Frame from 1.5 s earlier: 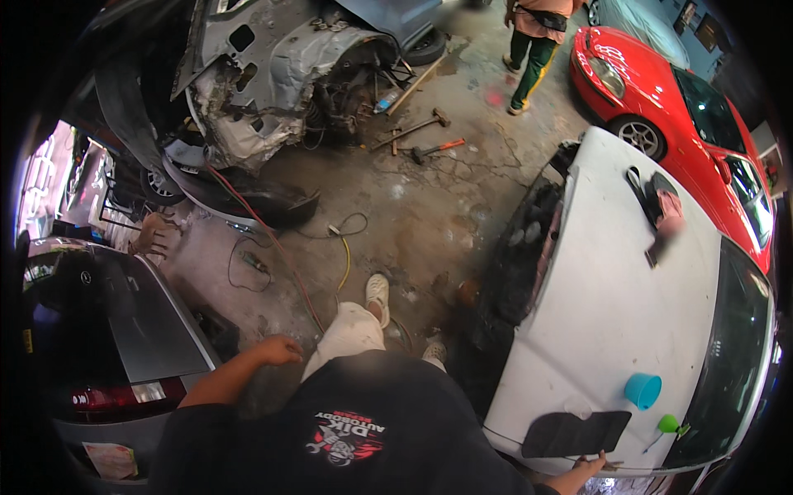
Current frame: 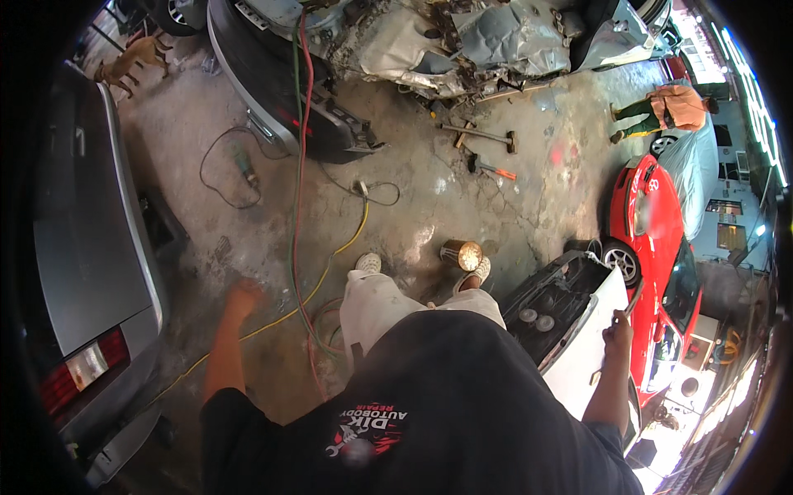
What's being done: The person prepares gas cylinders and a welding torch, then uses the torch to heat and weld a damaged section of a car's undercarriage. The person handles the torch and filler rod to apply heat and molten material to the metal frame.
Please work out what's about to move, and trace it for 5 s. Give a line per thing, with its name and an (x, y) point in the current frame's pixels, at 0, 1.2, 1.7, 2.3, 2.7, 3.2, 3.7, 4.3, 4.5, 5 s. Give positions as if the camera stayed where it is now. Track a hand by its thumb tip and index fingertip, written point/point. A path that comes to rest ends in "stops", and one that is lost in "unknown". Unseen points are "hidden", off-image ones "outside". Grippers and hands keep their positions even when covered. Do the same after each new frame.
rusty locking pliers: (633, 301) (489, 265) (485, 240) (451, 221) (435, 153) stops
left hand: (261, 294)/(258, 287) (386, 297)/(381, 297) (391, 279)/(383, 282) (339, 299)/(340, 286) (370, 294)/(364, 292) (366, 280)/(355, 281) (344, 258)/(332, 260) (326, 239)/(318, 236) (338, 240)/(330, 235) (286, 61)/(283, 60)
right hand: (617, 313)/(619, 319) (521, 270)/(527, 270) (522, 240)/(526, 244) (486, 220)/(493, 218) (479, 228)/(482, 223) (445, 255)/(441, 255) (481, 281)/(475, 278) (437, 228)/(437, 224) (450, 231)/(451, 224) (584, 145)/(581, 142)

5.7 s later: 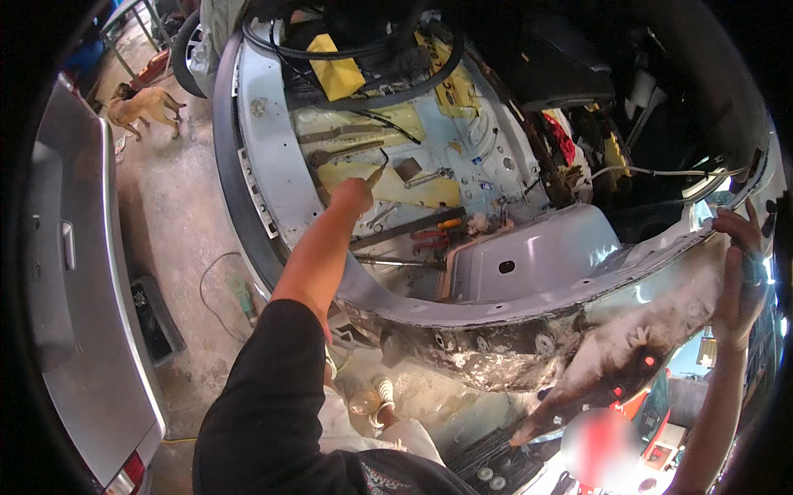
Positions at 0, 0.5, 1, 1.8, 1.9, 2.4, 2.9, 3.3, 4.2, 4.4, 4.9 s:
rusty metal can: (364, 401) (364, 401) (364, 401) (367, 397) (352, 393) (346, 421) hidden hidden hidden hidden hidden
brass welding torch with hoses: (373, 178) (268, 273) (345, 482) (341, 434) (339, 405) (384, 388) (404, 383) (419, 388) (392, 400) (400, 391) (453, 392)
small gold lighter: hidden hidden (488, 447) hidden hidden hidden hidden (407, 369) (397, 384) (399, 376) (406, 356)
left hand: (362, 200)/(359, 196) (275, 299)/(272, 286) (342, 490)/(330, 481) (309, 444)/(300, 434) (308, 410)/(302, 401) (353, 380)/(355, 373) (376, 378)/(379, 372) (396, 391)/(397, 387) (400, 396)/(398, 393) (408, 385)/(404, 383) (407, 368)/(410, 354)
right hand: (737, 247)/(725, 223) (733, 215)/(730, 192) (481, 453)/(485, 443) (376, 417)/(373, 402) (354, 402)/(351, 385) (359, 408)/(356, 402) (386, 359)/(382, 356) (402, 383)/(407, 371) (389, 420)/(387, 397) (384, 405)/(395, 389) (412, 405)/(419, 399)

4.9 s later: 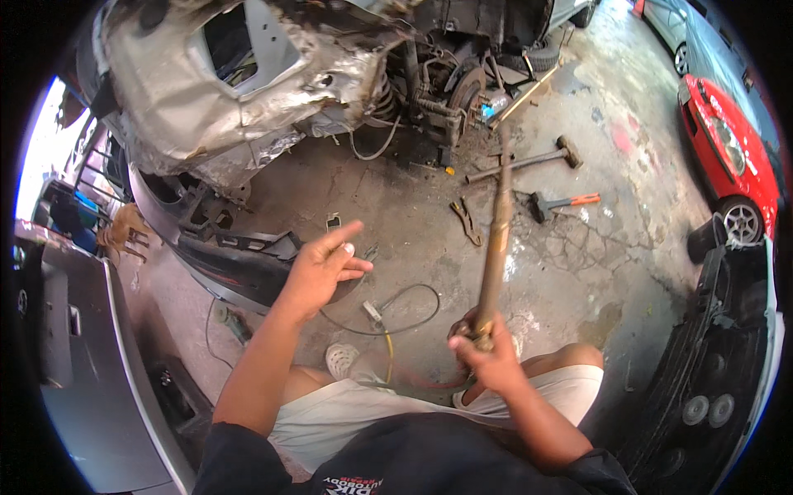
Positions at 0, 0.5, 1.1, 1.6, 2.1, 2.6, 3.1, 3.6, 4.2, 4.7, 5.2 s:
brass welding torch with hoses: (497, 247) (464, 253) (449, 255) (410, 282) (455, 269) (463, 268) (422, 287) (427, 288) (429, 288) (428, 286) (433, 281)
small gold lighter: (335, 224) (356, 194) (374, 201) (357, 195) (331, 147) (333, 152) (345, 209) (344, 213) (347, 208) (354, 217) (357, 214)
left hand: (352, 246)/(357, 226) (361, 213)/(366, 199) (380, 204)/(388, 196) (362, 184)/(370, 182) (323, 133)/(341, 113) (324, 124)/(332, 130) (340, 194)/(358, 198) (327, 192)/(351, 208) (332, 188)/(354, 203) (340, 190)/(353, 201) (342, 195)/(365, 202)
right hand: (448, 342)/(465, 324) (431, 338)/(440, 330) (427, 343)/(431, 332) (410, 365)/(420, 352) (425, 349)/(436, 338) (432, 352)/(441, 342) (424, 367)/(433, 358) (426, 374)/(433, 358) stops

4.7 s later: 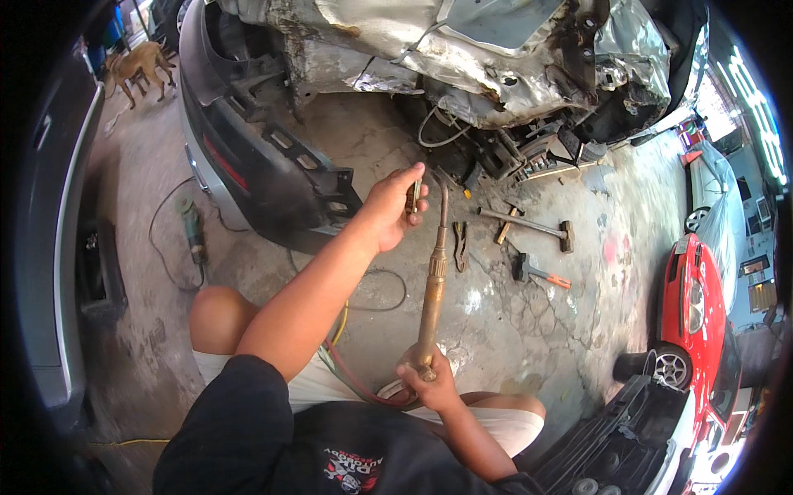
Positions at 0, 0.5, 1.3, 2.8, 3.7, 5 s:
small gold lighter: (414, 194) (417, 193) (413, 172) (411, 185) (416, 185) (407, 181)
left hand: (419, 164)/(420, 180) (414, 167)/(432, 188) (422, 179)/(424, 187) (406, 163)/(418, 194) (400, 160)/(426, 185) (393, 154)/(416, 179)

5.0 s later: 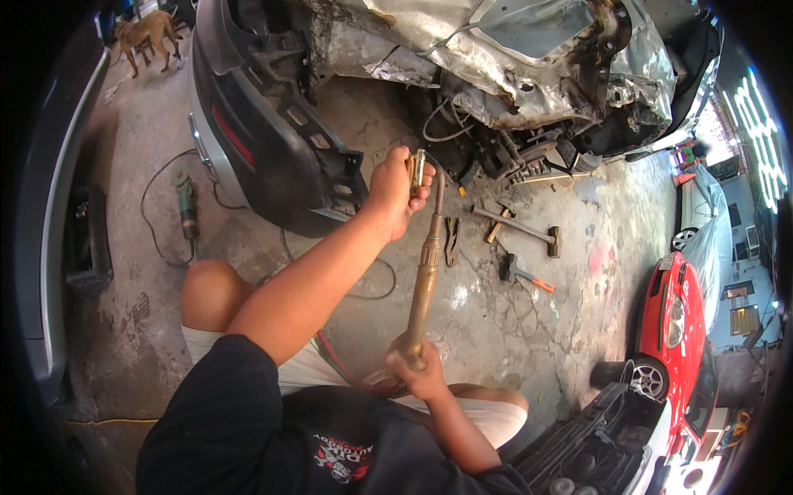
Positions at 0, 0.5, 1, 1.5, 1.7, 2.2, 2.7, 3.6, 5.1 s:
brass welding torch with hoses: (425, 278) (425, 278) (426, 279) (427, 277) (422, 275) (458, 248) (447, 242) (433, 244) (397, 255)
small gold lighter: (415, 171) (417, 171) (417, 180) (412, 169) (415, 171) (445, 216) (433, 220) (426, 235) (390, 152)
left hand: (404, 144)/(424, 170) (404, 145)/(426, 170) (409, 143)/(426, 169) (402, 139)/(419, 164) (406, 145)/(423, 164) (469, 231)/(454, 235) (464, 241)/(446, 241) (447, 251)/(438, 254) (384, 122)/(403, 149)
right hand: (386, 356)/(396, 345) (387, 354)/(396, 347) (387, 353)/(398, 342) (386, 354)/(397, 342) (383, 356)/(395, 344) (410, 314)/(422, 307) (419, 310)/(434, 312) (393, 325)/(403, 316) (385, 348)/(397, 343)

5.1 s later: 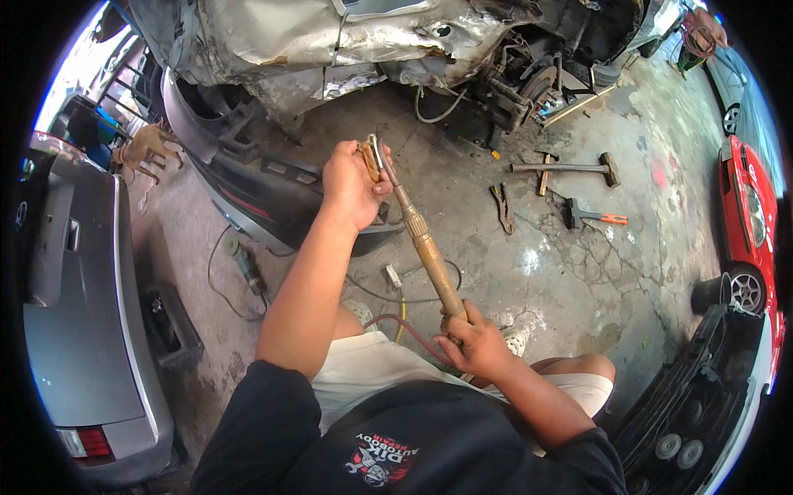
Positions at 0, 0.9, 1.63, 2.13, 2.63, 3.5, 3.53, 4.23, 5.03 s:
brass welding torch with hoses: (425, 247) (416, 253) (409, 256) (413, 256) (401, 249) (424, 247) (424, 245) (429, 218) (435, 206)
small gold lighter: (370, 158) (356, 163) (356, 161) (355, 165) (351, 166) (358, 175) (359, 176) (409, 212) (412, 196)
left hand: (352, 136)/(381, 151) (336, 142)/(369, 157) (336, 139)/(368, 158) (338, 142)/(366, 159) (330, 139)/(359, 160) (339, 142)/(362, 160) (342, 142)/(365, 162) (444, 224)/(441, 222) (447, 206)/(445, 199)
right hand: (440, 341)/(450, 333) (433, 344)/(443, 336) (443, 342)/(441, 336) (444, 339)/(441, 334) (437, 341)/(436, 329) (441, 330)/(444, 327) (442, 330)/(445, 327) (439, 303)/(443, 301) (436, 291)/(437, 283)

